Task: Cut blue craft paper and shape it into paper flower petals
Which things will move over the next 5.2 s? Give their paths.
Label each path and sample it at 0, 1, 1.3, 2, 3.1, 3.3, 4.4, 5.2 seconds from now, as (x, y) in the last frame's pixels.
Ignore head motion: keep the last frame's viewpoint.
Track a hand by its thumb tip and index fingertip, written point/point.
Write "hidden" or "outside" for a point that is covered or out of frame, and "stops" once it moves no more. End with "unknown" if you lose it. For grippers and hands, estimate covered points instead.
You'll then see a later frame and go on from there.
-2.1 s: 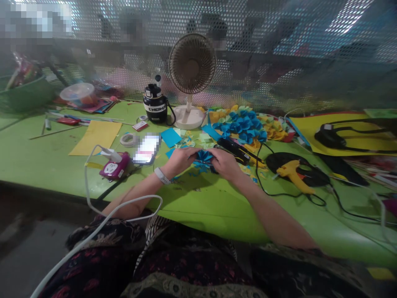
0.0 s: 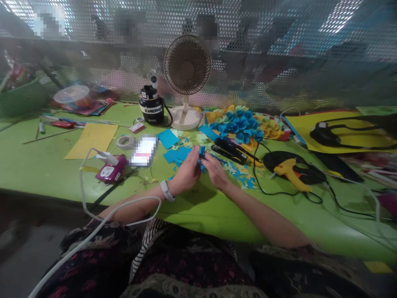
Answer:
left hand: (198, 166)/(201, 146) (210, 180)/(201, 145) (203, 165)/(193, 138) (198, 155)/(199, 147) (197, 153)/(194, 150) (197, 153)/(193, 151) (195, 154)/(194, 158) (188, 140)/(187, 145)
right hand: (201, 159)/(194, 156) (193, 169)/(197, 145) (204, 157)/(197, 152) (205, 154)/(204, 153) (205, 157)/(204, 151) (205, 155)/(204, 152) (203, 154)/(205, 155) (207, 151)/(208, 152)

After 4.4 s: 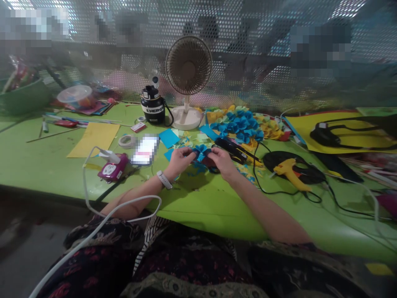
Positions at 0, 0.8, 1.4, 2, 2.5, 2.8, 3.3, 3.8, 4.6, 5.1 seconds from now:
small blue paper strip: hidden hidden hidden (195, 153) (196, 155) (196, 156) (192, 150) (191, 141) (184, 132) (185, 133)
black-handled scissors: hidden (209, 166) (209, 166) hidden hidden hidden (212, 166) (212, 168) (209, 153) (209, 153)
left hand: (196, 154)/(194, 158) (189, 140)/(188, 144) (177, 157)/(178, 158) (195, 152)/(192, 151) (196, 150)/(194, 152) (197, 152)/(194, 154) (193, 145)/(190, 146) (192, 141)/(189, 144) (186, 134)/(183, 136) (188, 135)/(183, 138)
right hand: (203, 153)/(205, 155) (208, 150)/(209, 152) (207, 154)/(205, 155) (197, 162)/(196, 160) (198, 157)/(200, 161) (198, 157)/(200, 161) (218, 169)/(216, 164) (221, 173)/(218, 169) (209, 165)/(215, 161) (207, 165)/(214, 160)

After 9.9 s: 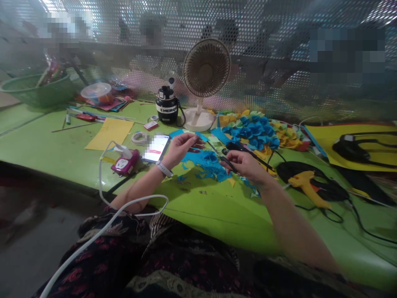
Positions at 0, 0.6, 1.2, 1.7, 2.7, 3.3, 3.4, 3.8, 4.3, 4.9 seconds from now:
small blue paper strip: (201, 137) (201, 138) (204, 141) (205, 142) (205, 143) (205, 144) (205, 144) (200, 149) (198, 151) (197, 152)
black-handled scissors: (220, 156) (220, 157) (219, 158) (219, 158) (218, 158) (219, 159) (219, 159) (213, 163) (210, 165) (209, 167)
left hand: (200, 136)/(198, 141) (199, 136)/(197, 140) (203, 140)/(200, 143) (202, 140)/(200, 143) (203, 141)/(200, 144) (203, 142)/(201, 146) (203, 142)/(200, 145) (189, 130)/(207, 141) stops
right hand: (218, 165)/(227, 165) (217, 166)/(227, 165) (216, 166)/(225, 166) (215, 165)/(225, 165) (213, 166)/(224, 166) (213, 166)/(223, 166) (213, 165)/(223, 166) (207, 168)/(217, 170) (204, 173)/(216, 172) (203, 175)/(216, 172)

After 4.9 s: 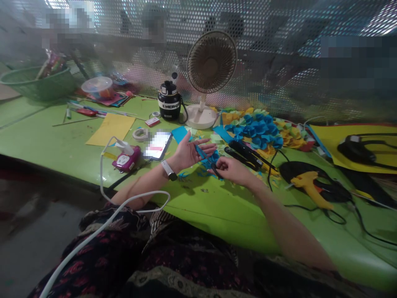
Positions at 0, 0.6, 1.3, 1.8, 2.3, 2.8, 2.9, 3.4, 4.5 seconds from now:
small blue paper strip: (199, 150) (199, 150) (197, 152) (191, 149) (196, 153) (198, 156) (200, 156) (202, 155) (213, 154)
black-handled scissors: (211, 165) (211, 165) (211, 164) (209, 162) (209, 156) (206, 158) (206, 159) (210, 159) (218, 156)
left hand: (192, 128)/(209, 140) (190, 131)/(209, 139) (190, 134)/(207, 140) (185, 130)/(198, 134) (189, 135)/(202, 139) (191, 136)/(207, 141) (192, 136)/(208, 141) (190, 135)/(204, 139) (213, 153)/(209, 156)
right hand: (206, 173)/(219, 170) (206, 173)/(219, 170) (206, 170)/(219, 170) (206, 172)/(217, 172) (205, 164)/(216, 142) (203, 167)/(211, 148) (203, 167)/(210, 150) (203, 166)/(212, 155) (209, 161)/(219, 151)

